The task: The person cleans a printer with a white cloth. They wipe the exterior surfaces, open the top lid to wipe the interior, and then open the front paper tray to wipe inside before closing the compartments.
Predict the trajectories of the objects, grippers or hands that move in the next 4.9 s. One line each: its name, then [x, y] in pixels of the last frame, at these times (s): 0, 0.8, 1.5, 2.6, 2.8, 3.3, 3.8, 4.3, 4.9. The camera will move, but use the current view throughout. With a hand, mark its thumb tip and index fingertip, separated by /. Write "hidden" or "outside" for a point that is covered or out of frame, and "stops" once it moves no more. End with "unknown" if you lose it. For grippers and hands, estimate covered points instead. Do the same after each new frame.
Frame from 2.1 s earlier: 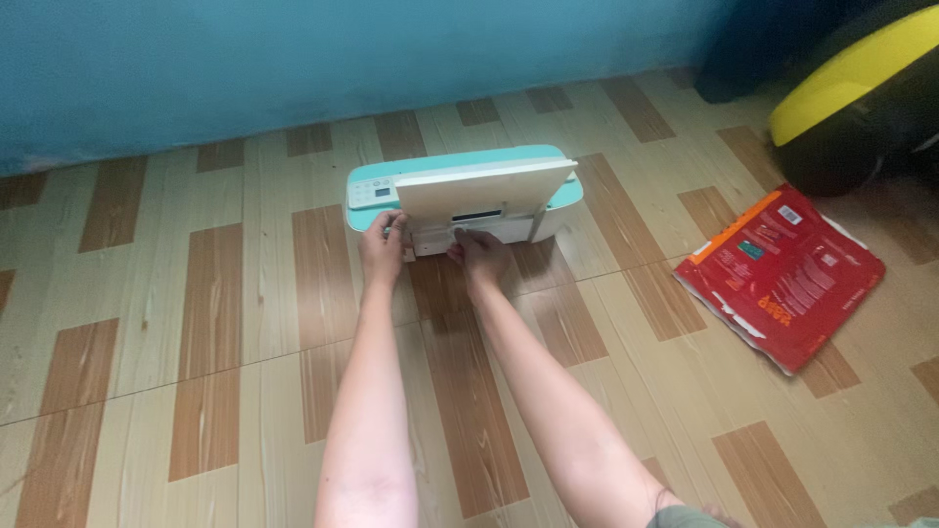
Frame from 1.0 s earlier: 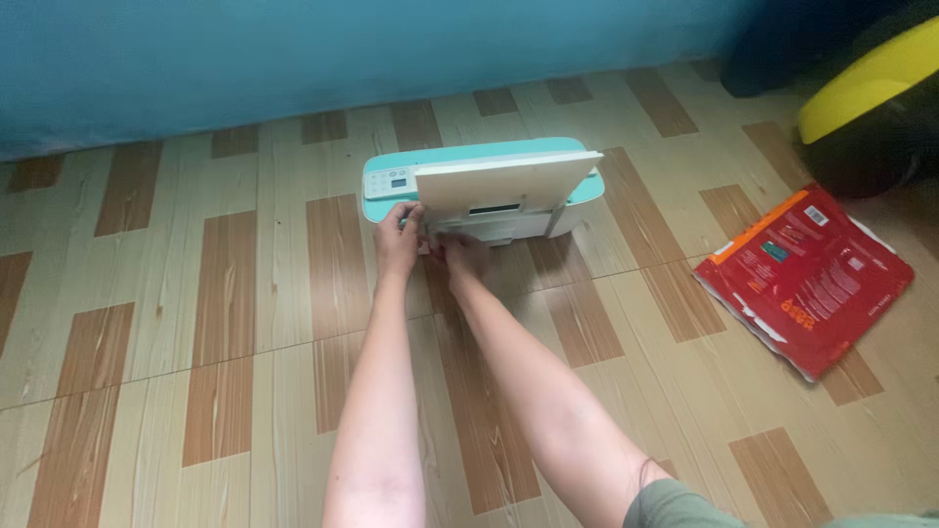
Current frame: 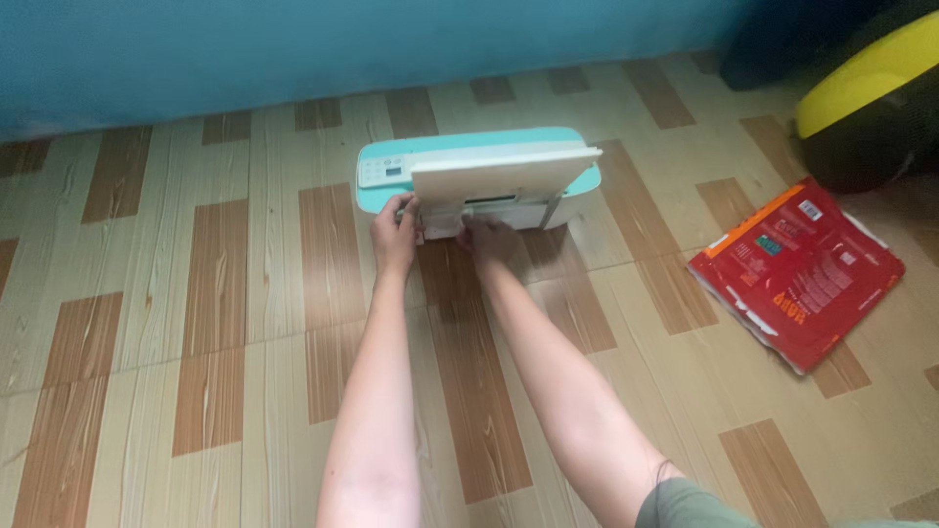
teal and white printer: [478, 179] [483, 185] [477, 178] [472, 181] [472, 181] [467, 176] stops
small white cloth: [468, 217] [521, 223] [513, 206] [509, 204] [512, 202] [526, 224] [517, 209] [514, 209] [553, 228]
left hand: [416, 200]/[417, 196] [484, 201]/[404, 178] [488, 206]/[483, 205] [481, 189]/[478, 196] [476, 193]/[479, 196] [489, 198]/[492, 199] [502, 213]/[506, 210] [501, 205]/[504, 210] [505, 206]/[510, 205]
right hand: [469, 217]/[467, 222] [526, 219]/[524, 219] [522, 204]/[520, 204] [518, 201]/[517, 198] [520, 200]/[518, 200] [531, 221]/[530, 225] [527, 205]/[525, 204] [523, 203]/[522, 210] [559, 224]/[555, 229]

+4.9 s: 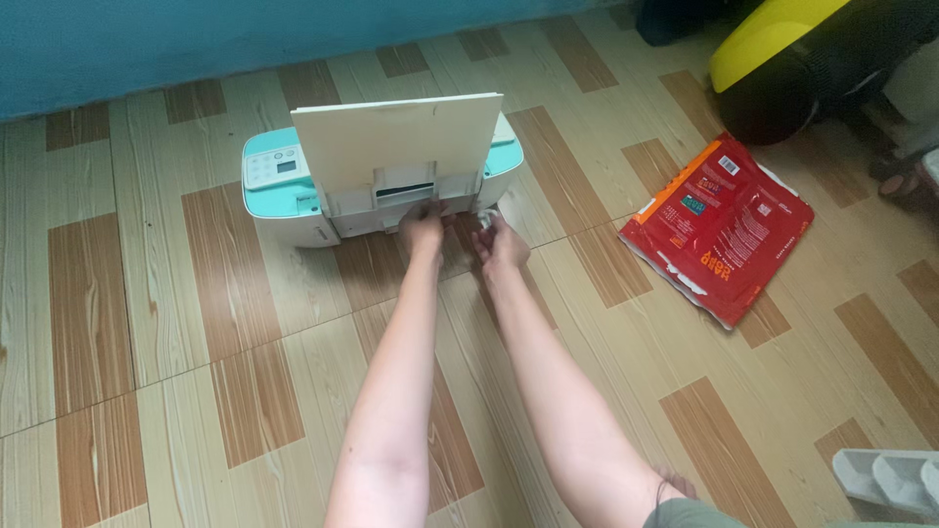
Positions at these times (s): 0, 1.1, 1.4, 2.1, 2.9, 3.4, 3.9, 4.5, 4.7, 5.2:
teal and white printer: [384, 172] [380, 171] [392, 170] [400, 188] [408, 189] [405, 193] [403, 190] [406, 190] [406, 190] [413, 199]
small white cloth: [487, 219] [470, 219] [494, 207] [491, 177] [490, 170] [402, 150] [393, 161] [401, 154] [436, 154] [404, 166]
left hand: [434, 200]/[439, 198] [431, 200]/[439, 201] [427, 202]/[435, 200] [340, 192]/[326, 184] [341, 192]/[331, 190] [340, 176]/[330, 167] [339, 173]/[331, 164] [340, 174]/[330, 164] [341, 175]/[334, 166] [334, 178]/[323, 170]
right hand: [493, 214]/[490, 219] [477, 215]/[471, 213] [495, 206]/[492, 208] [492, 172]/[488, 163] [494, 167]/[497, 165] [411, 148]/[410, 143] [403, 149]/[404, 150] [412, 139]/[412, 144] [450, 145]/[452, 146] [406, 172]/[409, 166]

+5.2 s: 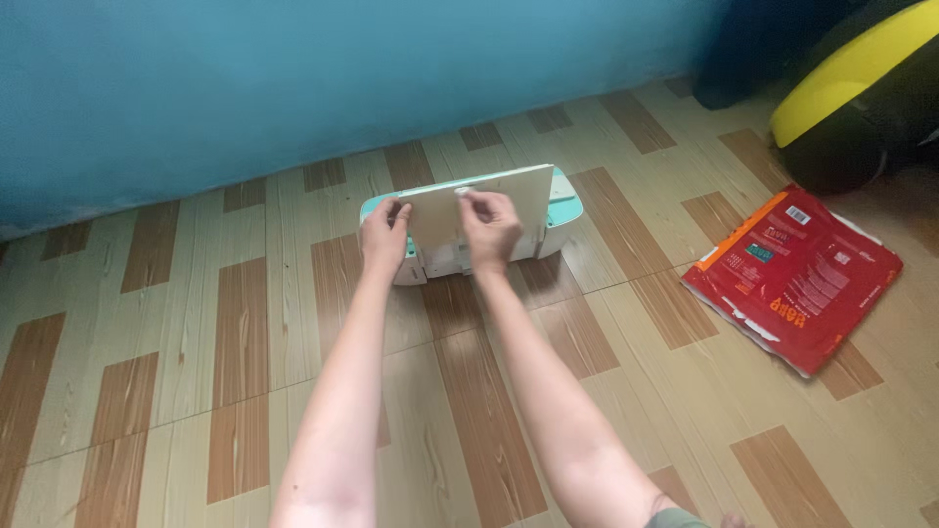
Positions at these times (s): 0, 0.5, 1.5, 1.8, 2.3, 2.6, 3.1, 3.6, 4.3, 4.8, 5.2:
teal and white printer: [471, 223] [465, 222] [463, 218] [463, 218] [450, 221] [461, 217] [461, 217] [464, 218] [457, 216] stops
small white cloth: [462, 192] [451, 194] [436, 196] [431, 201] [464, 185] [454, 186] [453, 186] [499, 187] [502, 200] [523, 184] [533, 176]
left hand: [409, 205]/[400, 199] [406, 202]/[404, 197] [402, 203]/[402, 194] [401, 202]/[400, 192] [453, 180]/[457, 169] [440, 180]/[450, 176] [433, 185]/[451, 176] [448, 184]/[459, 175] [448, 177]/[463, 171] [446, 180]/[462, 172] [443, 184]/[461, 176]
right hand: [463, 197]/[466, 192] [458, 191]/[459, 190] [438, 188]/[441, 191] [439, 193]/[440, 193] [472, 184]/[474, 184] [465, 179]/[468, 180] [464, 179]/[465, 187] [504, 177]/[505, 178] [508, 192]/[507, 197] [530, 175]/[530, 178] [539, 169]/[539, 173]

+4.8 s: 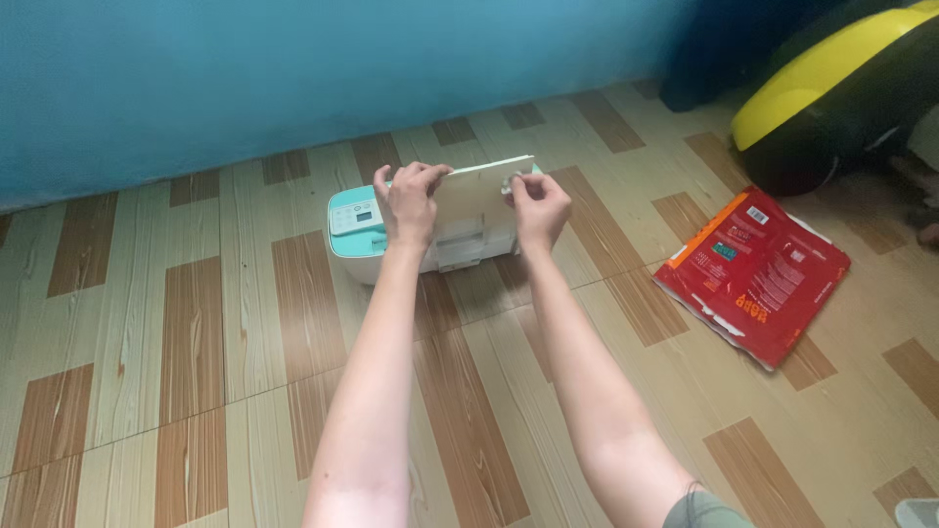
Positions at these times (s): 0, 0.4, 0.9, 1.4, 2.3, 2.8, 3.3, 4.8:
small white cloth: [509, 185] [519, 177] [491, 198] [450, 217] [454, 252] [457, 269] [438, 267] [436, 281]
left hand: [431, 180]/[448, 173] [427, 185]/[447, 176] [399, 206]/[383, 194] [398, 224]/[393, 208] [399, 241]/[395, 219] [396, 270]/[377, 232] [388, 273]/[376, 233] [347, 240]/[323, 226]
right hand: [516, 176]/[516, 179] [525, 170]/[525, 174] [490, 198]/[493, 195] [451, 223]/[455, 220] [471, 257]/[462, 249] [468, 277]/[469, 272] [444, 276]/[446, 272] [441, 280]/[443, 279]

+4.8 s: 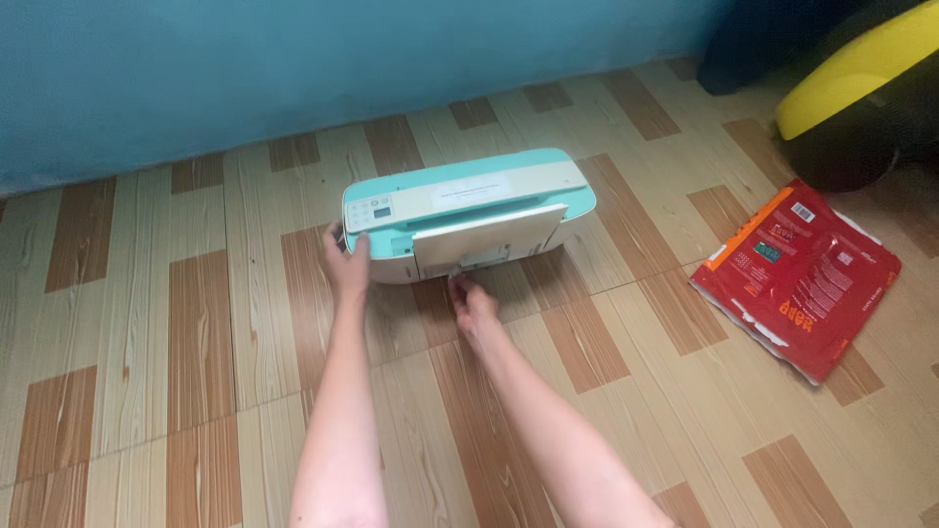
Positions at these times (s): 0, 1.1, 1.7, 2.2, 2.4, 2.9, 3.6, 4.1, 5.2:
teal and white printer: [468, 211] [472, 210] [466, 231] [465, 233] [472, 232] [472, 235] [471, 231] [453, 225] [510, 223]
small white cloth: [455, 276] [488, 257] [507, 275] [505, 275] [512, 276] [509, 276] [516, 268] [517, 246] [619, 234]
left hand: [364, 233]/[339, 218] [362, 206]/[361, 197] [354, 255]/[358, 258] [408, 237]/[399, 221] [421, 235]/[405, 219] [420, 236]/[403, 223] [421, 240]/[397, 230] [393, 263]/[385, 266] [512, 306]/[501, 304]
right hand: [460, 275]/[463, 274] [493, 261]/[496, 248] [506, 269]/[506, 266] [499, 275]/[501, 267] [508, 269]/[509, 265] [509, 268]/[508, 266] [515, 260]/[511, 258] [514, 239]/[508, 242] [626, 230]/[622, 235]

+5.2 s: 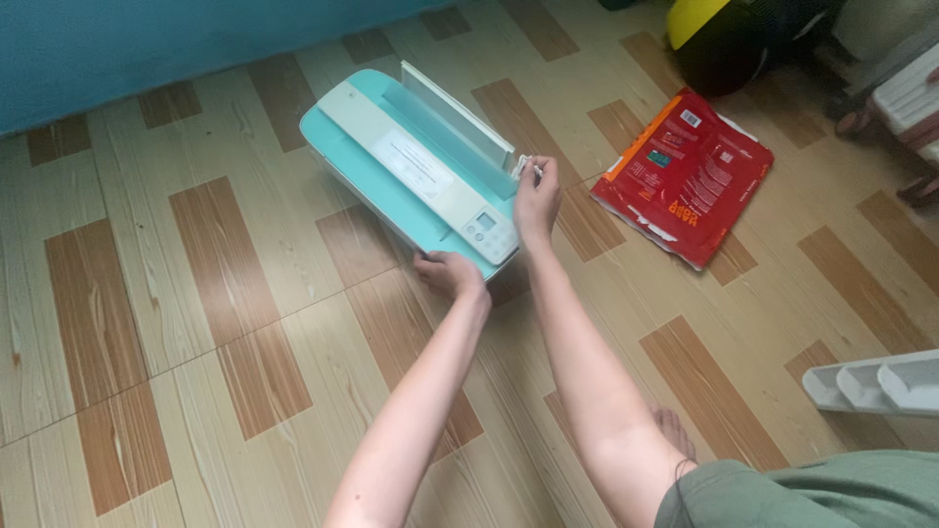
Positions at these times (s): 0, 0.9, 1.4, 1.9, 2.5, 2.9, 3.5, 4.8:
teal and white printer: [415, 169] [435, 152] [428, 144] [410, 147] [414, 149] [406, 145] [398, 161] [402, 158]
small white cloth: [524, 166] [526, 204] [538, 178] [522, 134] [541, 146] [526, 126] [529, 119] [439, 73]
left hand: [432, 254]/[422, 253] [332, 123]/[302, 105] [319, 141]/[295, 124] [317, 194]/[283, 192] [289, 179]/[289, 163] [292, 198]/[282, 181] [288, 221]/[273, 210] [287, 94]/[286, 90]
right hand: [529, 161]/[527, 167] [526, 200]/[526, 200] [536, 173]/[552, 159] [524, 129]/[524, 123] [543, 147]/[542, 145] [526, 126]/[527, 120] [535, 115]/[534, 111] [420, 74]/[425, 75]

